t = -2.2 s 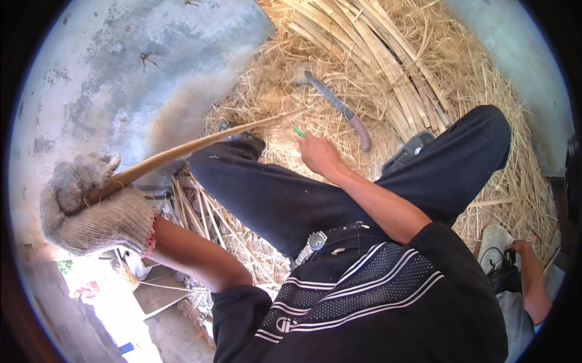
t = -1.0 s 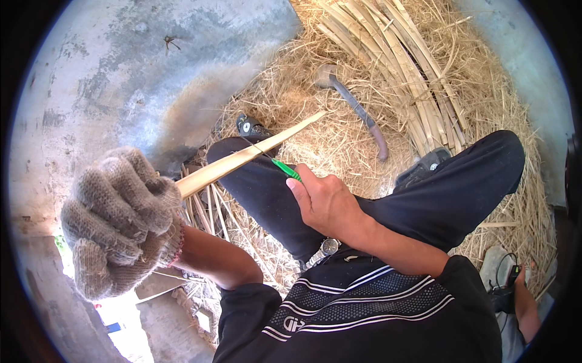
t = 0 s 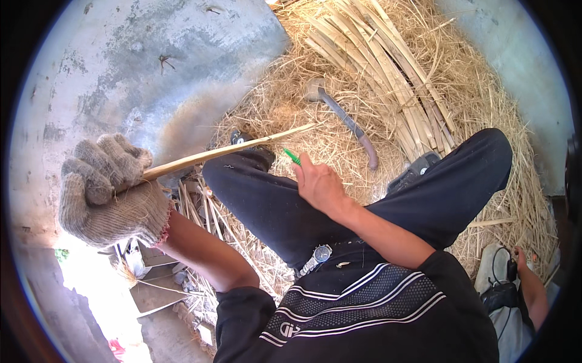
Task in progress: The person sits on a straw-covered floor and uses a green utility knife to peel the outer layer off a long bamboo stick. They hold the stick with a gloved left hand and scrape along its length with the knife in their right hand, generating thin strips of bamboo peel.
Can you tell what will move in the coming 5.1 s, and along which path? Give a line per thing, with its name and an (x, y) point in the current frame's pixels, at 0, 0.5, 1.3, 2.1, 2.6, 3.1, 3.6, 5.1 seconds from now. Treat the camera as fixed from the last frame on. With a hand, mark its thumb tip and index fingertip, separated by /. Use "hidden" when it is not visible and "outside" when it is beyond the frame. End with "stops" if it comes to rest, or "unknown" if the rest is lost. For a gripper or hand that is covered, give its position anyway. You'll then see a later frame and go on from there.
long bamboo strip: (229, 148) (224, 147) (218, 142) (217, 138) (209, 134) (217, 139) (229, 138) (230, 137)
green utility knife: (291, 155) (295, 146) (291, 144) (295, 142) (302, 141) (322, 128) hidden (261, 131)
left hand: (76, 175)/(97, 200) (78, 160)/(94, 183) (75, 165)/(84, 178) (82, 154)/(87, 181) (75, 143)/(82, 165) (75, 155)/(85, 176) (80, 163)/(86, 185) (66, 163)/(81, 161)
right hand: (290, 171)/(301, 171) (299, 157)/(307, 162) (297, 152)/(305, 159) (293, 152)/(303, 156) (304, 149)/(313, 149) (321, 137)/(325, 144) (341, 145)/(344, 147) (264, 143)/(271, 143)

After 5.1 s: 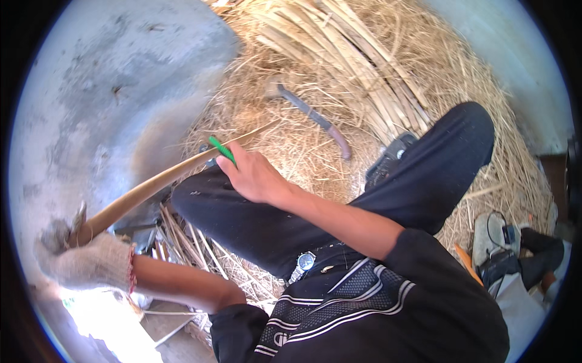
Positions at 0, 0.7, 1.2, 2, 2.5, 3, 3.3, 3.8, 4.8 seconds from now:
long bamboo strip: (182, 168) (179, 168) (181, 163) (185, 160) (181, 157) (176, 171) (168, 172) (164, 179) (173, 171)
green utility knife: (219, 147) (235, 156) (215, 157) (247, 139) (256, 135) (316, 132) (274, 119) (250, 150) (269, 140)
left hand: (42, 239)/(53, 233) (38, 233)/(49, 217) (39, 230)/(48, 215) (36, 230)/(54, 223) (34, 230)/(52, 221) (44, 234)/(61, 226) (39, 236)/(53, 228) (45, 245)/(58, 239) (41, 241)/(55, 227)
right hand: (224, 160)/(232, 157) (240, 167)/(250, 168) (226, 168)/(231, 166) (252, 146)/(256, 148) (258, 142)/(266, 146) (317, 137)/(323, 140) (275, 126)/(283, 132) (251, 157)/(259, 161) (268, 144)/(274, 148)

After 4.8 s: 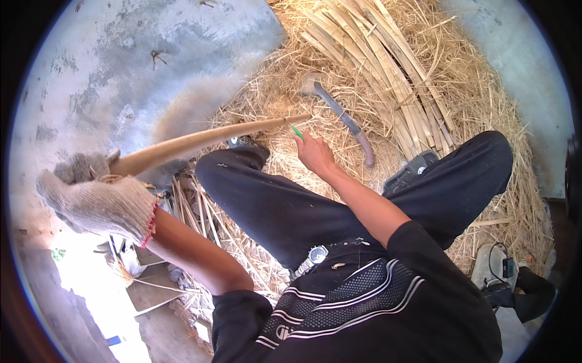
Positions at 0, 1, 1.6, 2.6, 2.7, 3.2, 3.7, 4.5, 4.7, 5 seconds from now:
long bamboo strip: (211, 136) (211, 137) (202, 154) (218, 186) (216, 184) (222, 161) (206, 147) (220, 134) (212, 143) (216, 139)
green utility knife: (297, 132) (294, 109) (219, 186) (227, 199) (236, 182) (290, 153) (220, 165) (283, 131) (266, 131) (278, 131)
left hand: (48, 177)/(68, 167) (44, 182)/(75, 191) (39, 234)/(85, 230) (59, 250)/(105, 253) (54, 245)/(99, 250) (39, 201)/(81, 222) (45, 166)/(71, 195) (48, 156)/(74, 176) (49, 172)/(77, 195) (48, 167)/(77, 188)
right hand: (297, 136)/(301, 141) (285, 115)/(291, 127) (232, 198)/(249, 194) (239, 223)/(257, 214) (245, 206)/(263, 198) (287, 159)/(294, 160) (226, 179)/(240, 177) (276, 149)/(283, 145) (273, 147)/(279, 151) (279, 139)/(286, 144)

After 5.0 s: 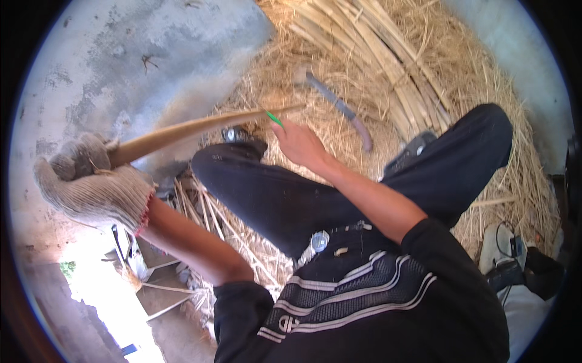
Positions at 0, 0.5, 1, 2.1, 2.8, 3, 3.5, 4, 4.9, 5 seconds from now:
long bamboo strip: (206, 124) (204, 128) (194, 131) (198, 130) (191, 126) (190, 130) (194, 124) (194, 135) (186, 127) (194, 124)
green utility knife: (274, 119) (294, 118) (268, 91) (275, 126) (266, 121) (239, 130) (285, 120) (266, 129) (272, 120) (294, 118)
left hand: (46, 164)/(73, 181) (42, 166)/(70, 188) (49, 174)/(75, 190) (37, 171)/(77, 193) (36, 159)/(72, 186) (45, 164)/(71, 191) (51, 161)/(72, 186) (58, 181)/(78, 205) (54, 164)/(68, 185) (55, 158)/(71, 178)
right hand: (275, 127)/(282, 132) (298, 125)/(305, 123) (273, 110)/(274, 98) (280, 138)/(290, 133) (268, 135)/(278, 132) (252, 138)/(262, 134) (282, 126)/(290, 124) (269, 141)/(276, 136) (272, 130)/(281, 130) (292, 122)/(302, 122)

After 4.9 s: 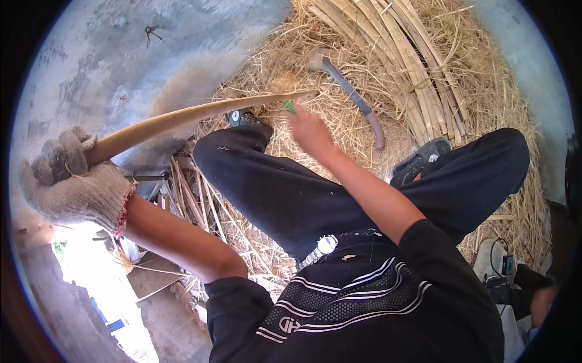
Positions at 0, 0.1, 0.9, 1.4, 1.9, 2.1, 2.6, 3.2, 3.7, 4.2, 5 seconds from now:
long bamboo strip: (198, 112) (209, 110) (204, 116) (199, 120) (208, 118) (204, 116) (224, 106) (214, 116) (224, 113) (229, 109) (229, 137)
green utility knife: (289, 107) (313, 108) (298, 104) (259, 103) (267, 116) (269, 104) (295, 106) (280, 103) (308, 101) (303, 102) (305, 117)
left hand: (37, 159)/(53, 185) (37, 152)/(55, 178) (27, 162)/(52, 187) (34, 178)/(52, 159) (34, 183)/(47, 159) (34, 184)/(43, 163) (35, 169)/(58, 142) (27, 184)/(48, 168) (27, 184)/(53, 179) (25, 173)/(51, 175) unknown
right hand: (288, 119)/(297, 119) (310, 112)/(320, 113) (300, 112)/(307, 116) (261, 116)/(269, 110) (268, 131)/(276, 129) (274, 118)/(279, 115) (295, 115)/(301, 112) (283, 114)/(290, 114) (309, 109)/(315, 107) (307, 110)/(314, 108) (304, 123)/(313, 121)

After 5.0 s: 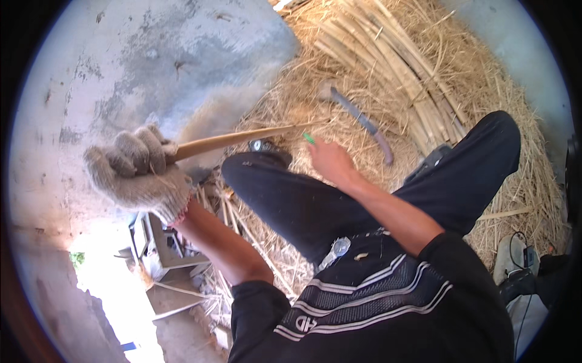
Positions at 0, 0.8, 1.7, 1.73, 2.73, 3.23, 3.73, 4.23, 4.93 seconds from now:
long bamboo strip: (246, 136) (238, 134) (241, 133) (240, 135) (224, 143) (233, 142) (229, 141) (239, 135) (255, 135)
green utility knife: (309, 139) (312, 134) (302, 135) (299, 135) (273, 133) (291, 135) (301, 132) (320, 121) (308, 128)
left hand: (88, 153)/(123, 183) (91, 147)/(121, 175) (97, 157)/(109, 153) (97, 162)/(107, 157) (92, 179)/(103, 173) (96, 176)/(113, 178) (97, 177)/(116, 184) (94, 167)/(121, 180) (108, 176)/(139, 211)
right hand: (308, 143)/(317, 142) (313, 141)/(322, 145) (301, 142)/(307, 143) (294, 144)/(300, 144) (276, 141)/(285, 140) (295, 143)/(299, 141) (315, 139)/(319, 135) (322, 128)/(327, 127) (321, 136)/(321, 134)

